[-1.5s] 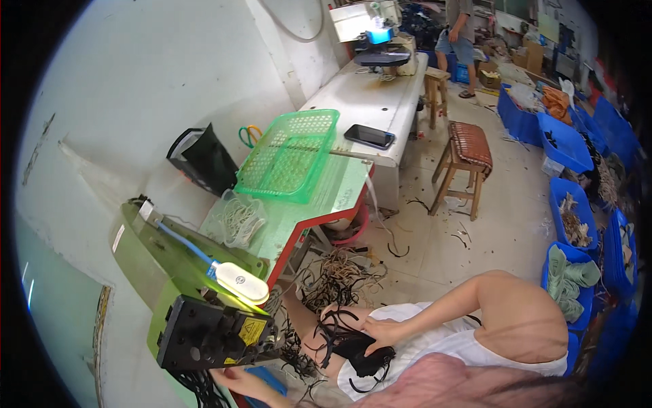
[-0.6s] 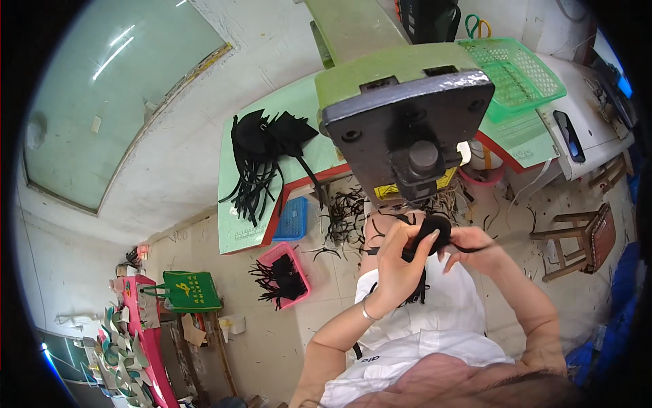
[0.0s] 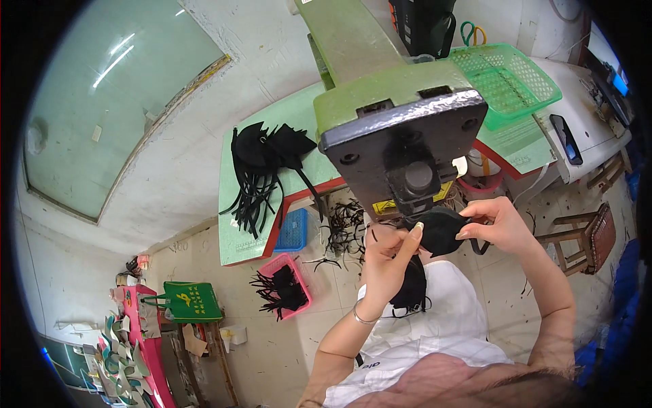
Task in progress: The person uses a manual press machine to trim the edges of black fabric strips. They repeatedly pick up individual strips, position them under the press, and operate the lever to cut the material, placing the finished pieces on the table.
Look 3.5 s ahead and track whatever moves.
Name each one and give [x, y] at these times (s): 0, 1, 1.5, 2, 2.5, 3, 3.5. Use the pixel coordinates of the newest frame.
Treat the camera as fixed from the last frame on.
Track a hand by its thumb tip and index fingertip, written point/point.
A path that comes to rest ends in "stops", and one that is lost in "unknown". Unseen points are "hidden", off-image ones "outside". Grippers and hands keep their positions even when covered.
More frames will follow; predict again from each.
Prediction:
black fabric piece with strap: [440, 231] [398, 237] [394, 237] [404, 238] [380, 254] [288, 140] [288, 140]
left hand: [417, 233]/[423, 240] [388, 233]/[386, 232] [389, 243]/[386, 229] [379, 249]/[380, 242] [381, 279]/[387, 289] [297, 157]/[304, 160] [399, 277]/[396, 274]
right hand: [463, 232]/[456, 223] [425, 212]/[440, 207] [419, 235]/[429, 221] [437, 226]/[438, 242] [396, 241]/[403, 248] [419, 284]/[429, 278] [417, 284]/[424, 286]

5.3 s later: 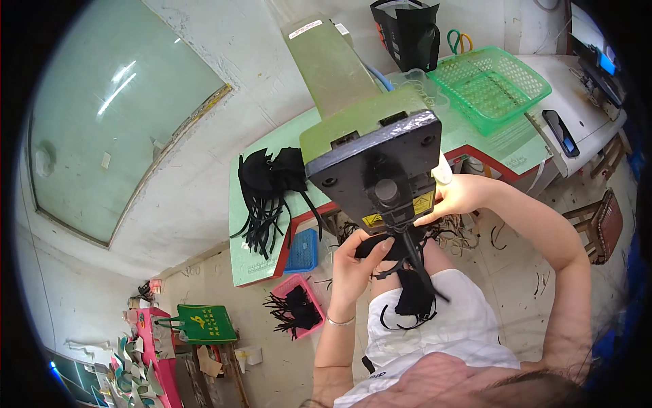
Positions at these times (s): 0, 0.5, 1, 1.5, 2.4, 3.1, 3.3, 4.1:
black fabric piece with strap: [387, 245] [409, 244] [395, 253] [331, 229] hidden hidden [294, 164] [294, 164]
black fabric piece with strap: hidden hidden hidden [417, 293] [423, 299] [433, 250] [434, 242] [390, 248]
left hand: [390, 243]/[386, 235] [395, 253]/[390, 240] [379, 269]/[381, 260] [332, 247]/[340, 258] [414, 287]/[413, 281] [431, 252]/[429, 246] [416, 243]/[424, 249] [396, 245]/[392, 242]
right hand: [418, 224]/[431, 223] [410, 236]/[429, 230] [420, 240]/[427, 254] [411, 257]/[412, 261] [412, 299]/[418, 285] [448, 267]/[441, 262] [457, 247]/[453, 240] [416, 231]/[417, 218]

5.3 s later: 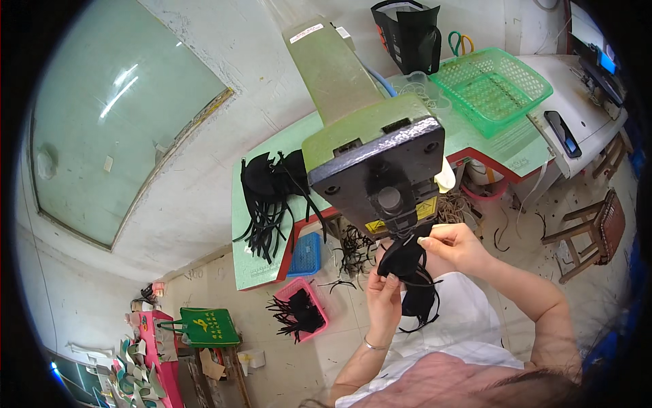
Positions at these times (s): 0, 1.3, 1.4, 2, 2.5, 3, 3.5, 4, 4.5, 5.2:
black fabric piece with strap: hidden [419, 296] [417, 296] [422, 262] [431, 250] [428, 245] [431, 247] [402, 257] [423, 245] [391, 250]
left hand: [394, 273]/[390, 263] [419, 300]/[411, 297] [423, 302]/[414, 296] [425, 275]/[412, 258] [419, 249]/[417, 250] [405, 247]/[411, 254] [403, 245]/[414, 250] [394, 249]/[392, 244] [403, 249]/[404, 252] [393, 249]/[387, 240]
right hand: [422, 242]/[436, 254] [427, 301]/[432, 290] [426, 300]/[429, 292] [449, 258]/[450, 282] [452, 260]/[445, 254] [453, 247]/[445, 239] [457, 252]/[450, 242] [415, 241]/[412, 224] [438, 230]/[441, 220] [419, 237]/[417, 232]

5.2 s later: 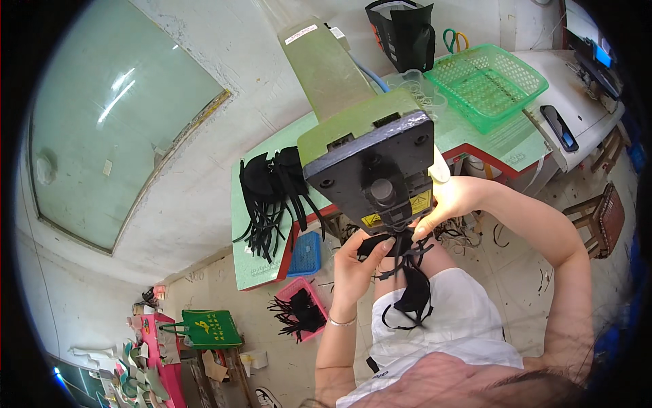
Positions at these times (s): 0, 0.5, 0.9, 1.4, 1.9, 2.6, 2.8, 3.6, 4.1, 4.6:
black fabric piece with strap: [387, 244] [411, 241] [405, 246] [383, 264] [261, 178] stops
black fabric piece with strap: hidden hidden hidden hidden [413, 296] [420, 278] [428, 260] [415, 243] [386, 246] [395, 245]
left hand: [391, 245]/[385, 236] [393, 248]/[389, 241] [384, 264]/[384, 257] [383, 285]/[387, 283] [279, 184]/[270, 184] [419, 281]/[419, 278] [430, 263]/[424, 259] [396, 247]/[402, 252] [389, 245]/[384, 234] [384, 248]/[381, 235]
right hand: [417, 232]/[415, 228] [413, 215]/[435, 219] [431, 241]/[438, 255] [399, 253]/[406, 259] [415, 297]/[422, 285] [442, 257]/[431, 273] [446, 262]/[441, 269] [436, 239]/[429, 225] [417, 221]/[423, 221] [414, 236]/[418, 233]

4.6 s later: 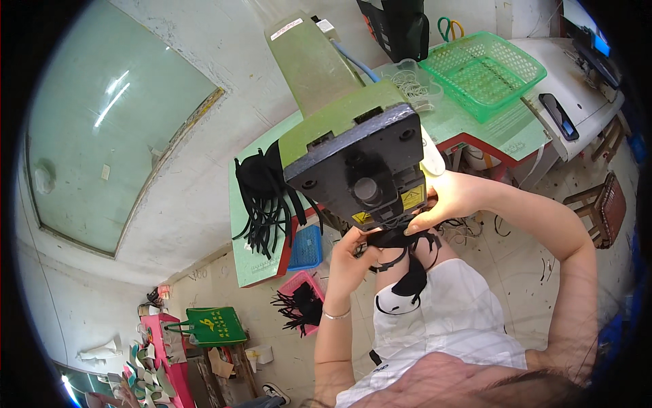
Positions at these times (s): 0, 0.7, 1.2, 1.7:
black fabric piece with strap: [393, 238] [398, 244] [378, 259] [286, 157]
left hand: [382, 241]/[379, 228] [389, 258]/[385, 250] [383, 272]/[386, 266] [314, 201]/[295, 200]
right hand: [412, 229]/[416, 226] [427, 229]/[434, 250] [397, 248]/[400, 250] [424, 282]/[431, 299]

